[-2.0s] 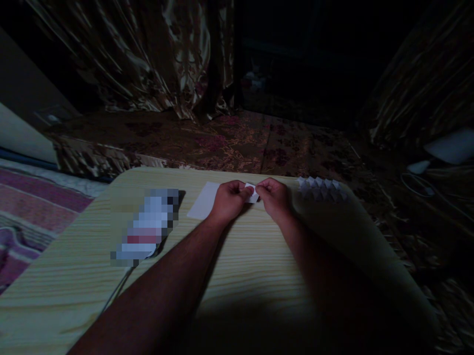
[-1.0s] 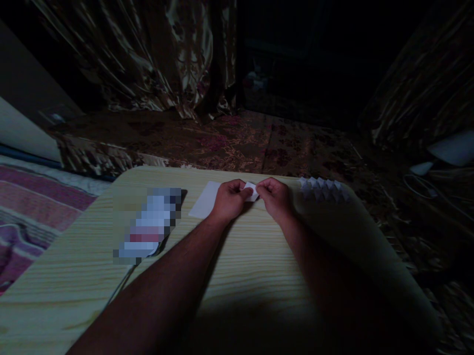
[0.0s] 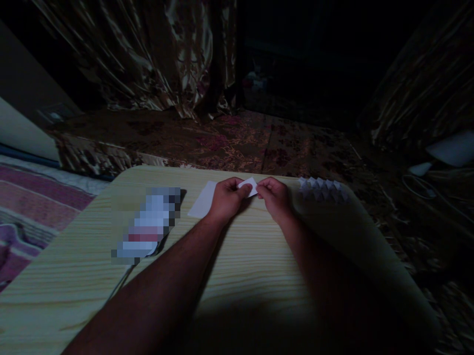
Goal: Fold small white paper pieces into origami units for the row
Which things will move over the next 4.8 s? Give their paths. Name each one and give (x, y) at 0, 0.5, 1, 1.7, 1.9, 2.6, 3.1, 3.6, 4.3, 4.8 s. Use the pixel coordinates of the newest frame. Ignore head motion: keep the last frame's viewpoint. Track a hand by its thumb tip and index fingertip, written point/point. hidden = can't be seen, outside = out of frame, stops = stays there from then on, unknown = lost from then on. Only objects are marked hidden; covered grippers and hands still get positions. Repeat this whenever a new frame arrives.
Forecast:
left hand: (252, 185)/(248, 190) (252, 187)/(249, 192) (256, 192)/(252, 196) (258, 194)/(253, 197) (258, 194)/(253, 197) (257, 194)/(252, 197) (257, 195)/(252, 197) (257, 194)/(255, 192) (252, 189)/(251, 191) (246, 185)/(245, 174)

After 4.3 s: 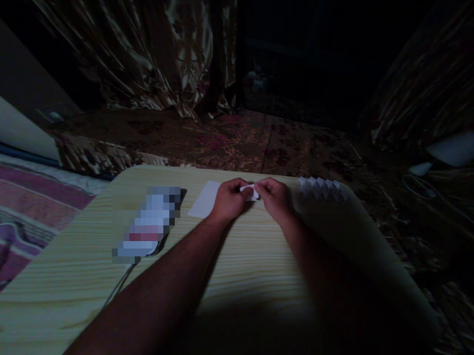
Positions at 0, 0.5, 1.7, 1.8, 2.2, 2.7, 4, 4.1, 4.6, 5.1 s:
left hand: (253, 188)/(251, 191) (247, 184)/(246, 174) (253, 192)/(254, 181) (254, 193)/(255, 182) (256, 193)/(255, 182) (257, 194)/(256, 184) (253, 188)/(251, 189) stops

